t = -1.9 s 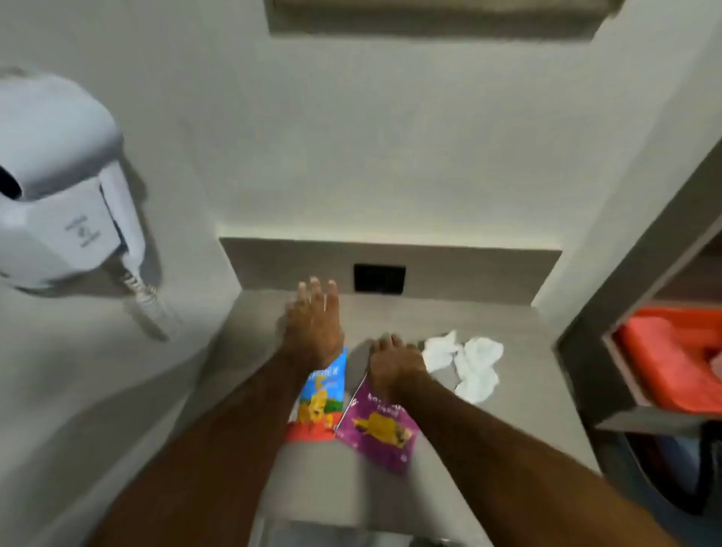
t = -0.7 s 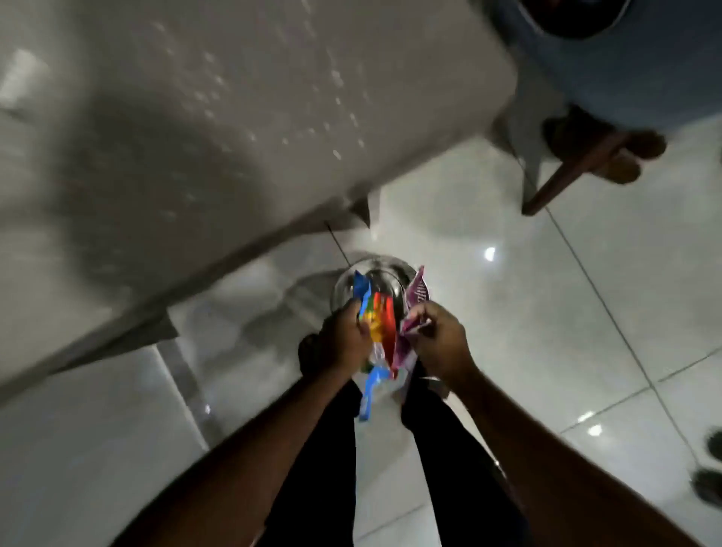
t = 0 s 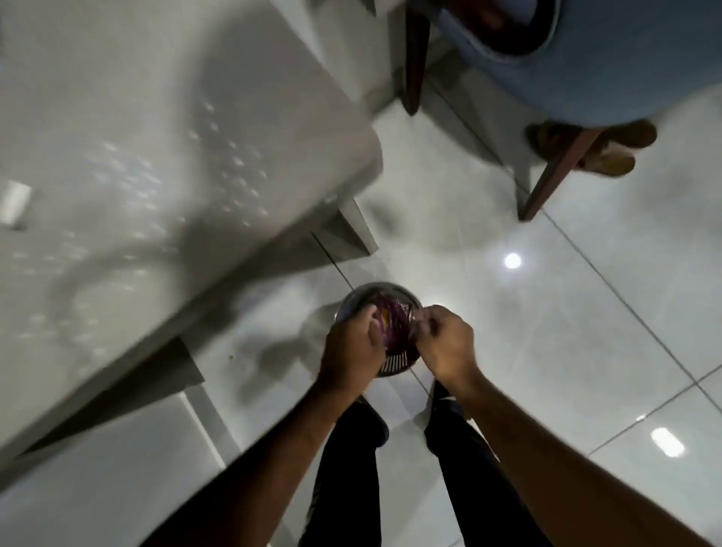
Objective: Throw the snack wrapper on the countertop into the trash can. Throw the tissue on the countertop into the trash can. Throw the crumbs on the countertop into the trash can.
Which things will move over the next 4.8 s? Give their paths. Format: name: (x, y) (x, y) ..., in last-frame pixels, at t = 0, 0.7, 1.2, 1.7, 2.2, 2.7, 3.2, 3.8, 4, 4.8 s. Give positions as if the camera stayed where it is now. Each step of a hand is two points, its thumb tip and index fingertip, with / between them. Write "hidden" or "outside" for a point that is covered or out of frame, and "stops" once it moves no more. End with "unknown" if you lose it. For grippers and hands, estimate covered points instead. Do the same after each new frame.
small crumpled white tissue: hidden outside outside outside (375, 371) (379, 331) hidden hidden hidden hidden
large crumpled white tissue: outside outside outside outside (438, 323) (414, 319) hidden hidden hidden hidden
longer white scrap: (14, 203) (14, 203) (14, 203) (14, 203) (14, 203) (14, 203) (14, 203) (11, 200) (172, 257) (400, 338)
left hand: (371, 322)/(374, 305) outside outside outside (378, 388)/(376, 381) (378, 338)/(368, 324) (410, 343)/(414, 304) outside outside (358, 347)/(357, 355)
right hand: (421, 316)/(415, 327) outside outside (42, 20)/(31, 1) (433, 359)/(425, 336) (404, 351)/(403, 341) (458, 340)/(441, 323) outside outside (406, 345)/(404, 340)

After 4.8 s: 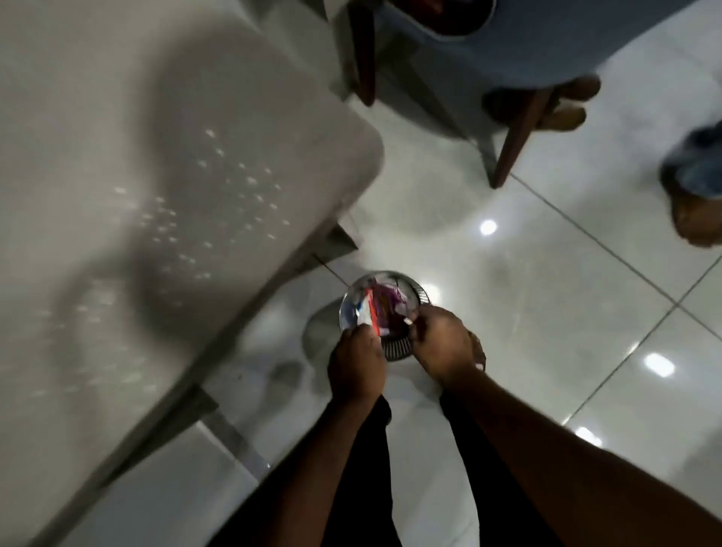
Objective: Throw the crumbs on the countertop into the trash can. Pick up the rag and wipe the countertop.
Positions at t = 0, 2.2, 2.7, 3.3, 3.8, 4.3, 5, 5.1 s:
coral pink rag: hidden outside (374, 112) (438, 330) (442, 300) outside (190, 365) (19, 244)
metal mesh trash can: (385, 315) (385, 315) (385, 315) (390, 310) (347, 363) (309, 425) (258, 519) (244, 510)
left hand: (372, 338)/(372, 345) outside (534, 282)/(515, 208) (377, 346)/(379, 339) (350, 401)/(369, 387) (295, 431)/(340, 417) (254, 534)/(286, 509) (240, 531)/(270, 504)

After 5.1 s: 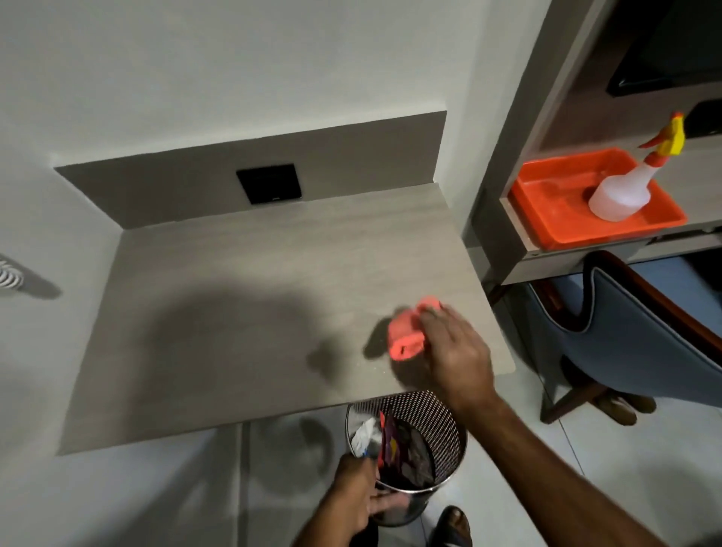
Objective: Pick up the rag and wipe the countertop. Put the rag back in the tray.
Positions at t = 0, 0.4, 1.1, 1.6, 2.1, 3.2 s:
coral pink rag: (411, 330) (373, 349) (451, 463) (446, 456) (507, 428) (572, 186)
metal mesh trash can: (406, 448) (382, 454) (426, 464) (427, 462) (467, 460) hidden
left hand: (385, 459)/(399, 460) (353, 471)/(370, 465) (405, 480)/(413, 487) (402, 477)/(409, 477) (508, 429)/(507, 422) (552, 177)/(561, 173)
right hand: (421, 342)/(422, 316) (365, 389)/(351, 363) (451, 473)/(458, 452) (449, 470)/(456, 449) (490, 465)/(514, 432) (595, 203)/(583, 200)

